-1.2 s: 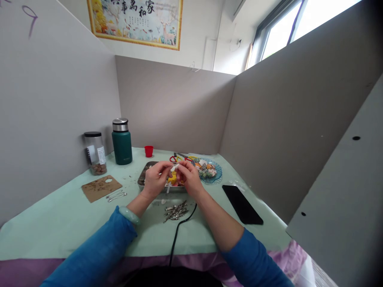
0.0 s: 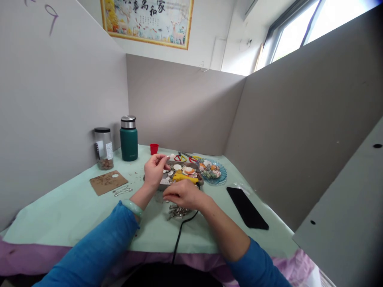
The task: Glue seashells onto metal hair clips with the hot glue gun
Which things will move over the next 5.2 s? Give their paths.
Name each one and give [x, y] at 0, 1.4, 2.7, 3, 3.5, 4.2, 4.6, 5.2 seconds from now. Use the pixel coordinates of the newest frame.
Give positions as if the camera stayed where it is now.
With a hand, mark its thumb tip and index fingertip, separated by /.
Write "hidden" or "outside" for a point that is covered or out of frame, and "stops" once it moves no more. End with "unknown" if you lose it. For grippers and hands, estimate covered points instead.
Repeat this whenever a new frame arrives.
small white seashell: [172, 157] [175, 159] [175, 162] [176, 162] [177, 163] [179, 164] stops
small white seashell: [166, 200] [178, 163] [178, 162] [178, 162] [180, 164] [182, 164] [183, 165] [185, 166]
left hand: [167, 157]/[166, 157] [174, 162]/[172, 162] [175, 164]/[174, 163] [175, 164]/[174, 163] [176, 163]/[175, 163] [180, 165]/[177, 164] stops
right hand: [165, 198]/[164, 200] [181, 165]/[177, 160] [181, 166]/[177, 162] [181, 166]/[177, 163] [182, 164]/[182, 159] [183, 165]/[182, 164] [186, 163]/[183, 163] [187, 164]/[186, 162]

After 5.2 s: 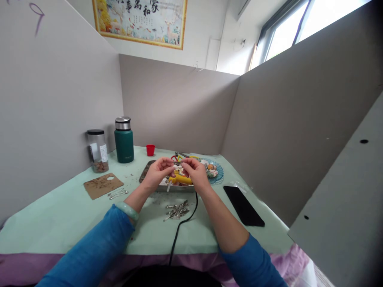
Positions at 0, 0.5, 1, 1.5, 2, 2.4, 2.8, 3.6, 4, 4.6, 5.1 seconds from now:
small white seashell: [181, 166] [180, 165] [180, 166] [179, 166] [179, 167] [179, 167] [180, 167] [179, 167] [179, 167] [178, 203] [178, 203]

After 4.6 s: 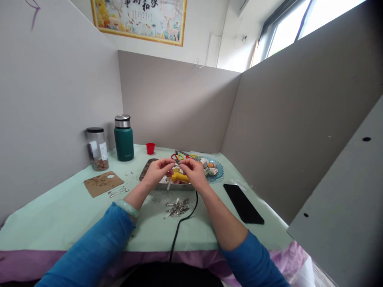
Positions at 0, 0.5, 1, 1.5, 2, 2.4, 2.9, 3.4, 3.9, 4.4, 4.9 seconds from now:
yellow hot glue gun: [180, 177] [180, 177] [180, 177] [179, 176] [196, 152] [186, 159] stops
small white seashell: [175, 165] [175, 165] [176, 165] [166, 160] stops
left hand: [176, 165]/[175, 164] [176, 166]/[176, 165] [176, 167]/[175, 166] [167, 159]/[165, 159] [166, 159]/[165, 159] stops
right hand: [181, 166]/[180, 165] [181, 164]/[181, 164] [181, 165]/[180, 165] [179, 182]/[182, 175] [189, 159]/[187, 158] [184, 167]/[178, 169] stops

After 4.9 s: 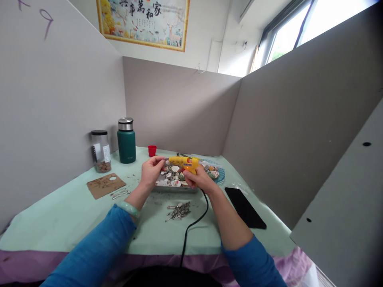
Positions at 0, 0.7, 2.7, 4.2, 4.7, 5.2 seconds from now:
yellow hot glue gun: [187, 163] [188, 162] [188, 163] [178, 176] stops
small white seashell: [180, 204] [180, 204] [180, 204] [171, 185] [171, 165] [171, 165]
left hand: [166, 160]/[166, 159] [166, 160]/[165, 159] [163, 158]/[162, 157] [171, 163]/[169, 162] [173, 164]/[172, 164] [174, 164]/[173, 164]
right hand: [184, 171]/[180, 172] [183, 171]/[179, 172] [183, 170]/[184, 171] [175, 187]/[175, 187] [172, 164]/[172, 165] [173, 163]/[173, 163]

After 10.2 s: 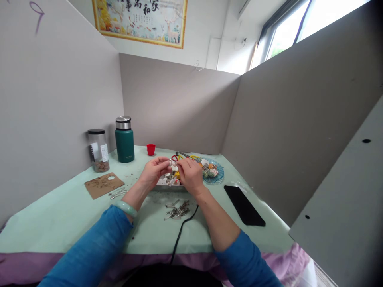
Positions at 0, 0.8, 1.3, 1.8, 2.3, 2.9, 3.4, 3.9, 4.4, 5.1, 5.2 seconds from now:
small white seashell: [171, 163] [172, 163] [171, 164] [171, 164] [171, 164] [169, 164] [171, 164] [171, 164] [171, 164] [160, 209] [160, 209]

